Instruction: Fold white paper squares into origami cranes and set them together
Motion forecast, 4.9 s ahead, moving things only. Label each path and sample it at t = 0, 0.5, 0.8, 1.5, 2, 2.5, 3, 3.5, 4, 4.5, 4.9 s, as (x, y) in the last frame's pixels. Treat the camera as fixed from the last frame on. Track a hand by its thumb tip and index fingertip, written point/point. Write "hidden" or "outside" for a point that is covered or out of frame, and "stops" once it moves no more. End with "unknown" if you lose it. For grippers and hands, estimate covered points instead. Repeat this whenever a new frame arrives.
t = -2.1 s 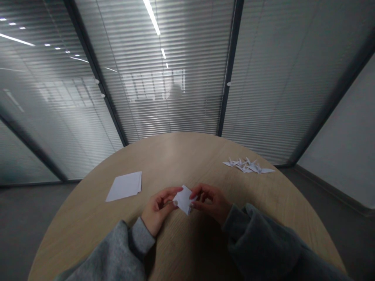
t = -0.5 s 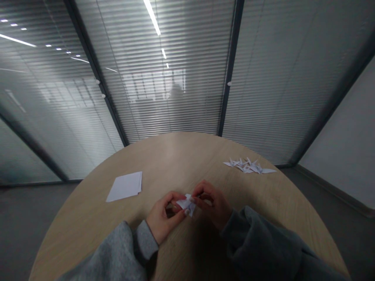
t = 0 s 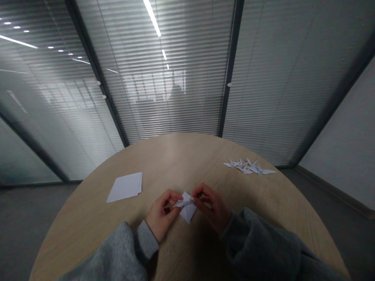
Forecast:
left hand: (183, 206)/(182, 202) (181, 205)/(180, 204) (179, 209)/(181, 204) (179, 207)/(183, 205) (183, 203)/(183, 200) (179, 196)/(182, 197) (184, 199)/(189, 217) (190, 204)/(193, 215) (191, 206)/(196, 216) (195, 212)/(194, 221) (189, 206)/(192, 215)
right hand: (191, 198)/(193, 199) (194, 206)/(191, 201) (194, 205)/(191, 202) (191, 205)/(190, 204) (189, 204)/(190, 200) (190, 200)/(192, 196) (193, 196)/(195, 194) (191, 199)/(192, 198) (193, 192)/(198, 203) (194, 191)/(197, 202) (189, 206)/(191, 199)

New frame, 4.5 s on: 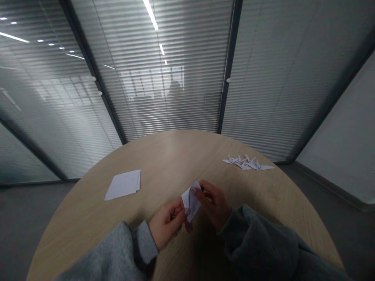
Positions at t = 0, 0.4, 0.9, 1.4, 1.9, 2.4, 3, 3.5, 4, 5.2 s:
partly folded white paper crane: (191, 201) (189, 201) (189, 204) (189, 208) (189, 210) (190, 209) (193, 213) (193, 213) stops
left hand: (193, 208)/(192, 217) (187, 203)/(190, 211) (184, 209)/(182, 219) (186, 203)/(180, 218) (185, 203)/(179, 218) (186, 201)/(179, 216) (189, 204)/(184, 220) (190, 209)/(182, 224) (190, 209)/(180, 223) (191, 210)/(183, 221)
right hand: (192, 187)/(195, 198) (187, 202)/(189, 195) (188, 198)/(189, 197) (187, 199)/(187, 200) (187, 199)/(188, 204) (194, 190)/(191, 199) (192, 194)/(188, 199) (191, 194)/(187, 197) (191, 194)/(188, 199) (189, 195)/(193, 198)

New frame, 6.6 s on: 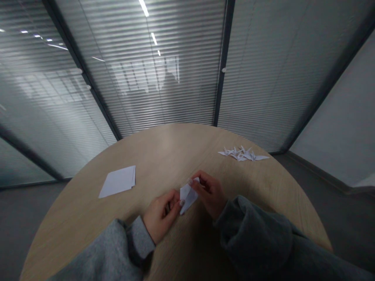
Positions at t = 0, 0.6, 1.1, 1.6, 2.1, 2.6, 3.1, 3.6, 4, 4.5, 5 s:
partly folded white paper crane: (188, 196) (185, 188) (180, 182) (182, 184) (182, 184) (178, 181) (179, 181) (181, 184) (179, 187) (178, 190) (178, 195)
left hand: (183, 202)/(178, 211) (180, 196)/(179, 214) (173, 192)/(177, 209) (175, 194)/(180, 212) (178, 195)/(179, 208) (175, 190)/(178, 201) (175, 192)/(177, 207) (177, 194)/(180, 206) (181, 195)/(183, 206) (183, 196)/(183, 208) (183, 195)/(183, 209)
right hand: (188, 180)/(192, 187) (188, 181)/(187, 178) (184, 187)/(182, 181) (185, 187)/(188, 187) (184, 187)/(188, 188) (185, 183)/(188, 184) (185, 184)/(188, 187) (184, 185)/(188, 188) (183, 190)/(187, 194) (183, 190)/(187, 193) (182, 192)/(189, 197)

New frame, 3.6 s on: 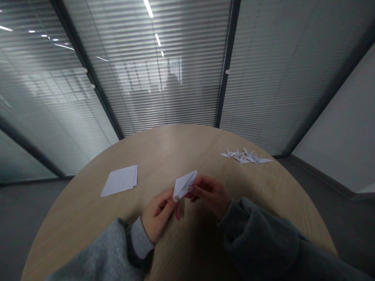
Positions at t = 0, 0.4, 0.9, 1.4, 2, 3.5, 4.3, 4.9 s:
partly folded white paper crane: (184, 185) (182, 189) (181, 192) (181, 196) (181, 198) (184, 198) stops
left hand: (180, 196)/(183, 208) (185, 197)/(186, 207) (186, 198)/(186, 209) (186, 196)/(186, 211) (187, 198)/(186, 215) (187, 200)/(188, 218) (188, 201)/(190, 212) (188, 202)/(191, 212)
right hand: (187, 187)/(192, 190) (187, 192)/(190, 196) (187, 191)/(190, 194) (186, 194)/(192, 198) (188, 191)/(191, 193) (192, 185)/(195, 194) stops

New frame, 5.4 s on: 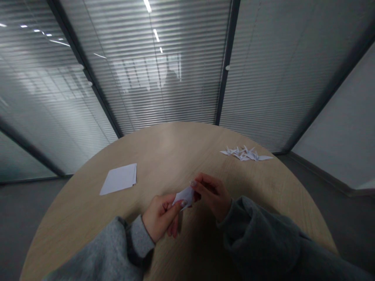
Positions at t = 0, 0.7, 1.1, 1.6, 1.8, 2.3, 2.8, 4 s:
partly folded white paper crane: (185, 197) (184, 199) (185, 197) (182, 191) stops
left hand: (186, 199)/(190, 210) (187, 200)/(191, 210) (187, 199)/(191, 209) (183, 193)/(185, 204) (184, 195)/(187, 205) (186, 196)/(185, 205) (187, 196)/(185, 205) (182, 192)/(187, 202)
right hand: (191, 180)/(194, 192) (186, 187)/(193, 193) (189, 179)/(193, 194) (185, 187)/(192, 191) (185, 186)/(193, 192) (185, 188)/(195, 192) (182, 192)/(190, 196) (186, 182)/(193, 193)

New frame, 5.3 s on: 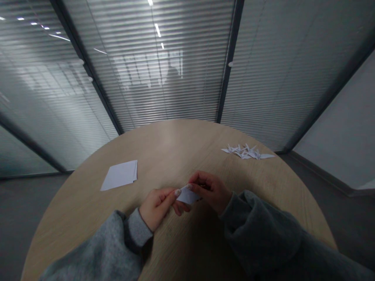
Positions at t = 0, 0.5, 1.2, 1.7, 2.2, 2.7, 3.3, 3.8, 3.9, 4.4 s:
partly folded white paper crane: (187, 195) (185, 189) (180, 185) (184, 190) (184, 191) (179, 188) (181, 196) (182, 195) (183, 195) (183, 198)
left hand: (182, 189)/(188, 207) (175, 183)/(182, 203) (171, 179)/(175, 198) (175, 183)/(180, 201) (177, 184)/(180, 202) (179, 189)/(176, 196) (185, 194)/(179, 199) (179, 194)/(178, 195) (178, 194)/(178, 193) (179, 200)/(179, 203)
right hand: (186, 185)/(191, 187) (189, 180)/(189, 183) (191, 181)/(186, 185) (185, 193)/(186, 195) (184, 196)/(185, 199) (188, 183)/(186, 198) (186, 188)/(188, 206) (188, 185)/(194, 203) (190, 185)/(195, 200) (189, 192)/(188, 191)

